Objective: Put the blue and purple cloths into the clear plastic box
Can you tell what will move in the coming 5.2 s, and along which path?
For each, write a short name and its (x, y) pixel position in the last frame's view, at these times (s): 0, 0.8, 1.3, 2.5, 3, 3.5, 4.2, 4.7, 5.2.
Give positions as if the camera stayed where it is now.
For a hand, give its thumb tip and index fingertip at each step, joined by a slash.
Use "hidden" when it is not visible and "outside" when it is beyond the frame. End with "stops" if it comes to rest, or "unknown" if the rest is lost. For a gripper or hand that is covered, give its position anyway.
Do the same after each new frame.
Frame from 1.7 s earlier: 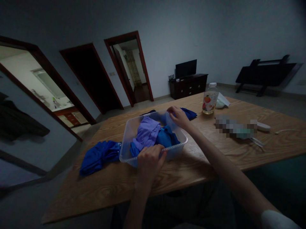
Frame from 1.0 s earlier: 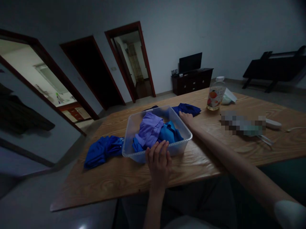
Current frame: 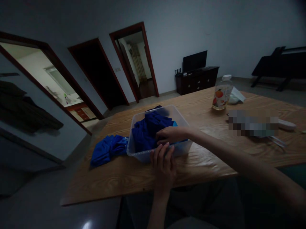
blue cloth with light blue print: (115, 144) (116, 144) (139, 122) (155, 141) stops
bright blue cloth: (100, 155) (100, 155) (100, 155) (102, 150) (96, 144) (174, 128) (176, 133) stops
near-black navy cloth: (155, 108) (155, 108) (155, 108) (155, 108) (155, 108) (155, 108) (155, 108) (155, 103) (154, 97)
left hand: (169, 156)/(174, 148) (121, 151)/(119, 143) (134, 129)/(129, 122) (102, 155)/(97, 153) (96, 144)/(91, 149) (168, 141)/(169, 135) (160, 106)/(160, 110) unknown
right hand: (162, 144)/(160, 145) (177, 145)/(183, 147) (184, 146)/(180, 143) (186, 147)/(181, 140) (187, 148)/(181, 141) (187, 148)/(181, 140) (188, 150)/(181, 141) (192, 152)/(180, 144) (192, 151)/(182, 143)

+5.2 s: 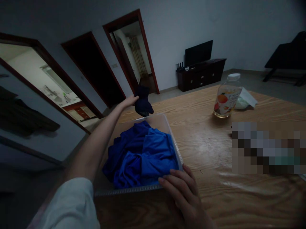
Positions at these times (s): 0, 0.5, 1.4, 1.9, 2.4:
clear plastic box: (141, 159) (141, 159) (141, 159) (144, 159) (144, 132)
near-black navy cloth: (143, 102) (165, 131) (154, 130) (157, 132) (157, 132)
left hand: (141, 97)/(141, 100) (151, 131)/(154, 130) (127, 147)/(129, 137) (101, 166)/(118, 156) (113, 137)/(125, 132)
right hand: (174, 194)/(160, 182) (174, 186)/(161, 180) (139, 135)/(146, 130) (194, 165)/(184, 147) unknown

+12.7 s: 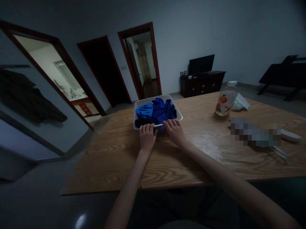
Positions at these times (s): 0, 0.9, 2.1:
left hand: (156, 130)/(154, 126) (154, 134)/(155, 129) (155, 140)/(157, 133)
right hand: (165, 128)/(163, 123) (167, 134)/(164, 127) (169, 139)/(164, 131)

